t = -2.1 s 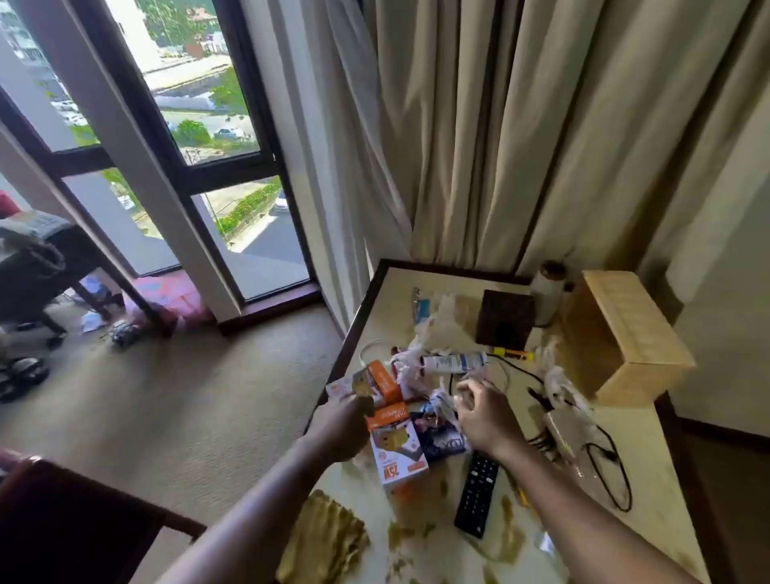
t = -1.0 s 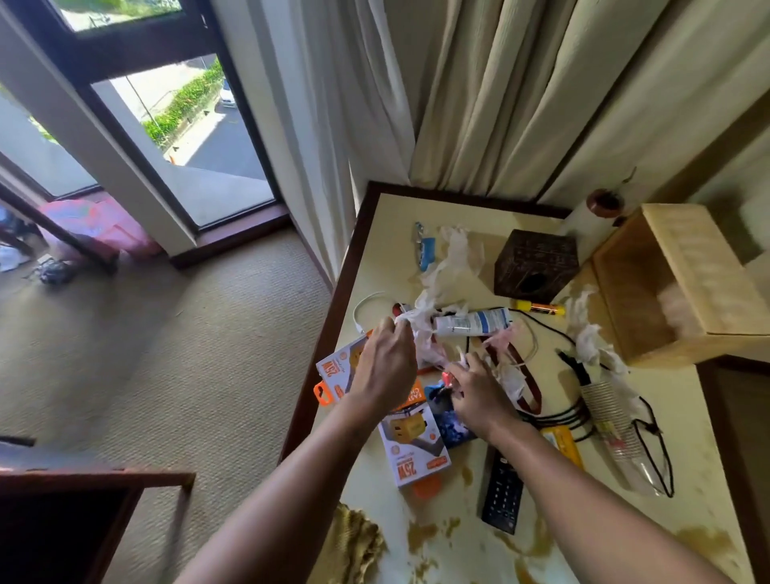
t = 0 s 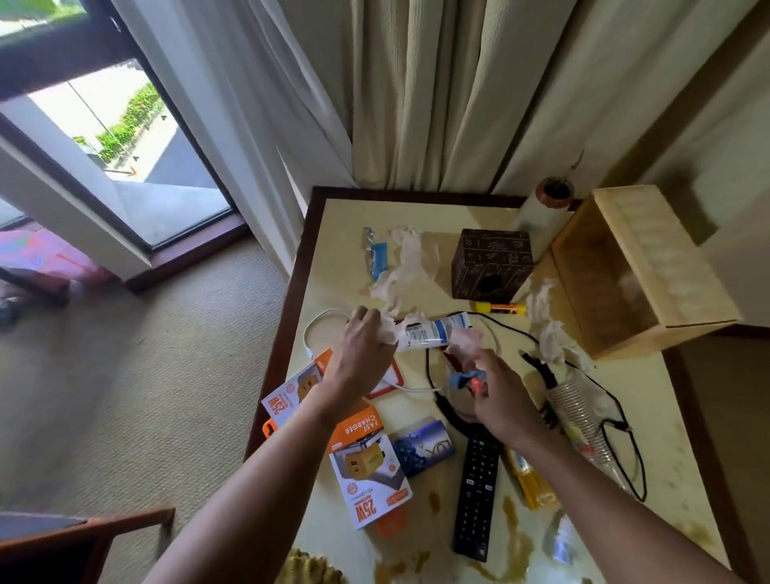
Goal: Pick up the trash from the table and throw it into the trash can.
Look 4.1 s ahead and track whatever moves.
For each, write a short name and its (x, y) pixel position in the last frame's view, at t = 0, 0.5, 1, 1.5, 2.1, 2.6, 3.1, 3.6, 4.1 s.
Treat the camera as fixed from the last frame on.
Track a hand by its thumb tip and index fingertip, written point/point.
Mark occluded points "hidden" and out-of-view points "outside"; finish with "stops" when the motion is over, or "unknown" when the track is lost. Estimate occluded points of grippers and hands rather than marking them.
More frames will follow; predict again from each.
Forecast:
crumpled white tissue: (389, 328) (390, 286) (400, 305) (570, 370) outside outside outside hidden hidden
pink tissue and colorful wrappers: (466, 359) (467, 348) (487, 344) (646, 388) outside outside outside hidden hidden
left hand: (387, 334)/(383, 332) (404, 311)/(390, 301) (379, 312)/(383, 287) (526, 370)/(535, 362) outside outside outside outside outside
right hand: (476, 386)/(471, 356) (468, 357)/(474, 339) (496, 348)/(498, 341) (633, 384)/(632, 398) outside outside outside outside outside

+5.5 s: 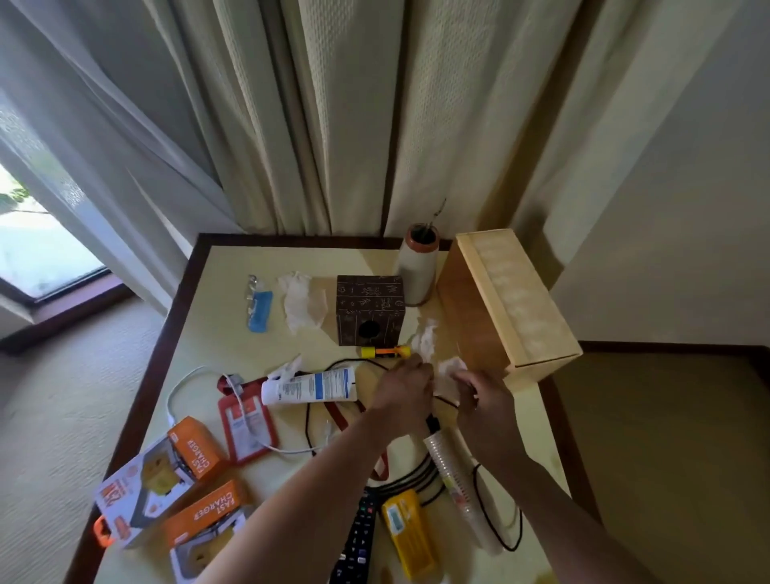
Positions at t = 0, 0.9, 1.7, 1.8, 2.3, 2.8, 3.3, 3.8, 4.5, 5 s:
blue and silver wrapper: (257, 306) (257, 306) (257, 306) (257, 306) (263, 294) (245, 306) (305, 383) outside outside hidden
white tissue piece: (300, 301) (300, 301) (300, 301) (294, 289) (299, 287) (310, 314) (451, 405) outside outside hidden
left hand: (429, 384)/(427, 383) (302, 364)/(293, 353) (265, 311)/(246, 284) (270, 314)/(245, 276) (263, 299)/(253, 277) (235, 312)/(238, 311) (309, 393)/(304, 391) outside outside outside
right hand: (462, 386)/(451, 378) (423, 365)/(417, 356) (290, 310)/(285, 303) (287, 304)/(285, 294) (280, 326)/(277, 290) (302, 333)/(292, 315) (443, 427)/(434, 423) outside outside outside

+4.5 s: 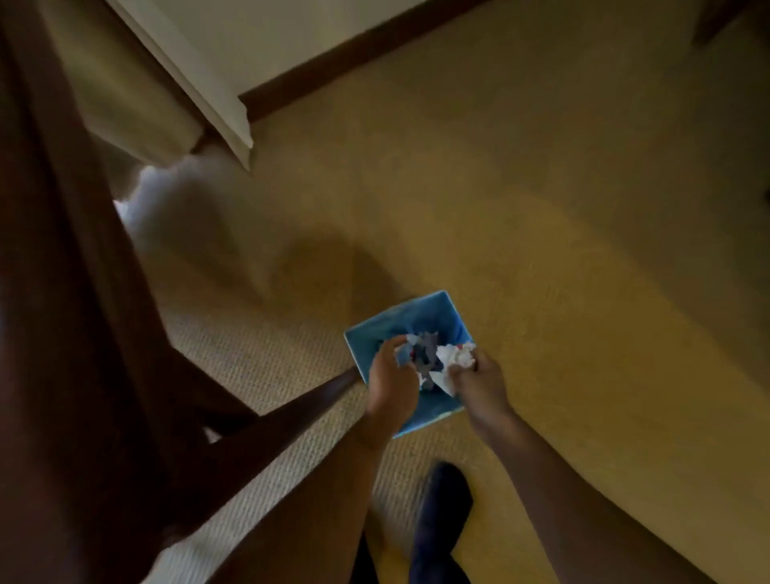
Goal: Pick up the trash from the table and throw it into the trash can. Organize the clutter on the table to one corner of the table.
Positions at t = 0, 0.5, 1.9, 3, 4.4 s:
left hand: (409, 361)/(414, 347) (403, 342)/(408, 324) outside (402, 346)/(402, 333) unknown
right hand: (453, 371)/(449, 357) (445, 363)/(445, 339) outside (473, 326)/(460, 325) outside

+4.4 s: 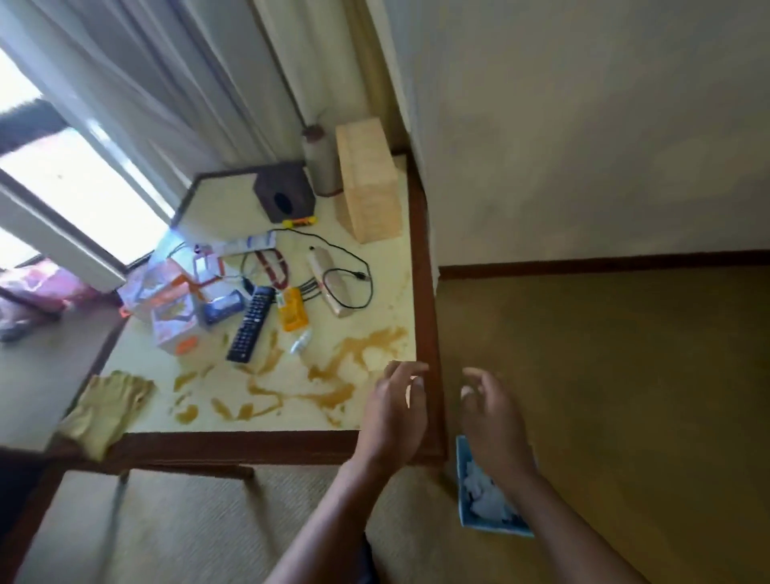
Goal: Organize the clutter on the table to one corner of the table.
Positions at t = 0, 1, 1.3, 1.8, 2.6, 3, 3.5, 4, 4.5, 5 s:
black remote control: (250, 324) (225, 291) (231, 277) (229, 258) (224, 202) (234, 200) stops
orange and white charger box: (150, 284) (150, 284) (150, 284) (150, 284) (150, 284) (150, 284) (141, 272) (162, 285) (170, 299) (172, 249)
orange and white charger box: (178, 318) (178, 318) (178, 318) (178, 318) (178, 318) (178, 318) (178, 318) (178, 318) (179, 330) (165, 287)
yellow packet: (292, 309) (292, 309) (276, 302) (248, 259) (234, 197) (239, 206) stops
small white bottle: (301, 341) (275, 300) (267, 283) (253, 254) (225, 217) (215, 203) stops
bundle of black and white cables: (301, 289) (301, 289) (301, 289) (301, 289) (301, 289) (301, 289) (305, 268) (291, 269) (257, 290) (220, 251)
left hand: (416, 378)/(428, 368) (237, 312)/(227, 302) (223, 297)/(215, 281) (220, 281)/(213, 267) (205, 214)/(199, 201) (165, 242)/(169, 222) (132, 282)/(109, 258) (149, 294)/(132, 269) (137, 286)/(152, 301) (121, 231)/(143, 253)
right hand: (468, 387)/(461, 371) (270, 305)/(275, 305) (262, 310)/(288, 291) (236, 263)/(248, 258) (226, 206)/(243, 198) (209, 238)/(225, 223) (235, 283)/(248, 272) (224, 273)/(235, 271) (179, 279)/(185, 271) (179, 232)/(173, 223)

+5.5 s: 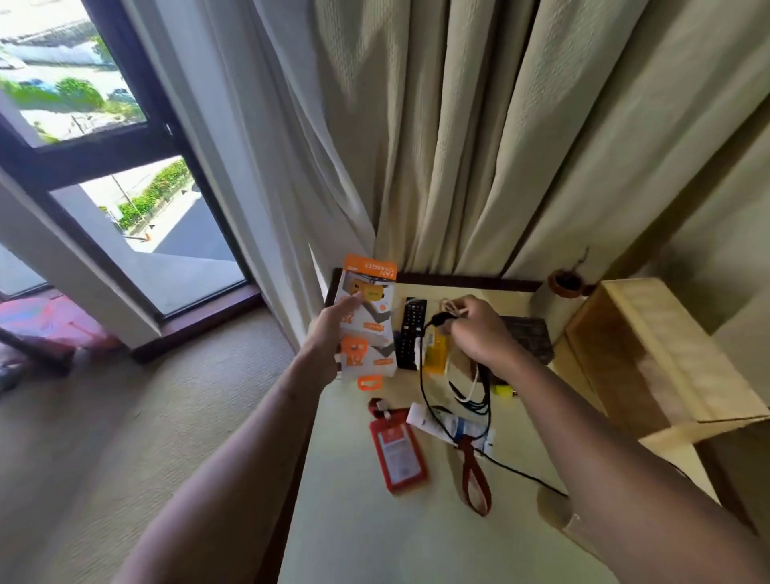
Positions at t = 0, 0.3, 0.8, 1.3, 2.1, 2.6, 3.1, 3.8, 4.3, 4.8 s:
orange and white charger box: (366, 297) (367, 294) (368, 288) (399, 287) stops
orange and white charger box: (368, 352) (366, 340) (368, 336) (358, 324) stops
white and blue tube: (450, 427) (450, 427) (450, 427) (450, 427) (472, 422) (410, 333) (419, 332) (430, 331) stops
red badge with lanyard: (398, 452) (398, 452) (398, 452) (398, 452) (398, 452) (413, 459) (409, 457) (403, 450) (414, 338) (395, 310)
bundle of black and white cables: (457, 367) (439, 332) (434, 370) stops
stack of clear plastic cups: hidden hidden hidden outside (548, 470) (466, 327) (453, 331) (459, 328) stops
left hand: (364, 299)/(368, 309) (364, 294)/(369, 303) (368, 283)/(365, 303) (437, 383)/(443, 361) (467, 450)/(456, 415) (416, 316)/(420, 327) (429, 303)/(424, 302) (359, 447)/(354, 414) (361, 453)/(355, 416) (361, 448)/(355, 409)
right hand: (445, 328)/(442, 313) (441, 286)/(440, 276) (458, 368)/(457, 330) outside/(543, 564) (546, 478)/(562, 439) (466, 286)/(482, 269) (444, 287)/(455, 283) (381, 449)/(428, 426) (406, 326)/(420, 319) (408, 314)/(422, 303)

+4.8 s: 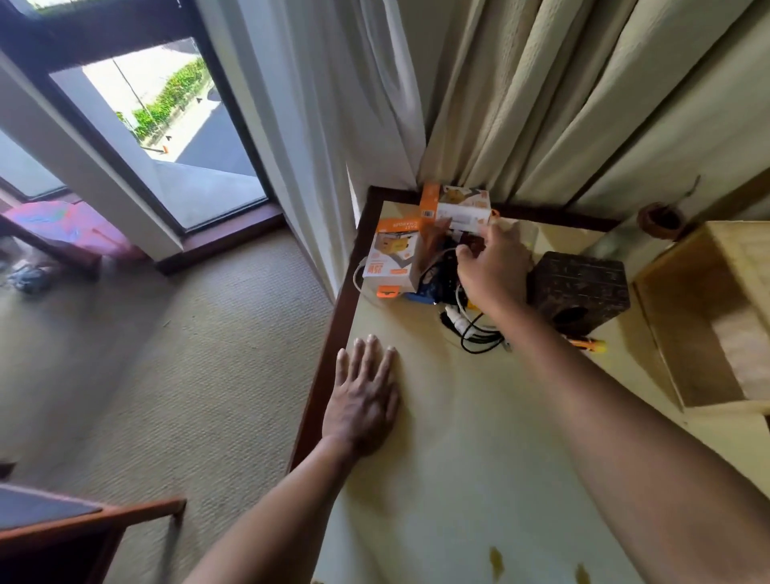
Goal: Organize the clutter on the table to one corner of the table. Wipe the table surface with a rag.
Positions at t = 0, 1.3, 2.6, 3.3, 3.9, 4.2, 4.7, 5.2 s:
mustard yellow rag: hidden (379, 449) (400, 534) outside outside (492, 543) (454, 503) (465, 501)
left hand: (394, 386)/(388, 346) (293, 480)/(296, 465) (283, 472)/(299, 459) outside/(308, 544) outside/(364, 523) (395, 573)/(379, 505) (393, 568)/(376, 502) (388, 567)/(374, 502)
right hand: (461, 246)/(476, 234) (356, 451)/(370, 401) (370, 539)/(386, 475) outside/(481, 583) outside (455, 547)/(475, 484) (417, 510)/(438, 452) (430, 500)/(456, 451)

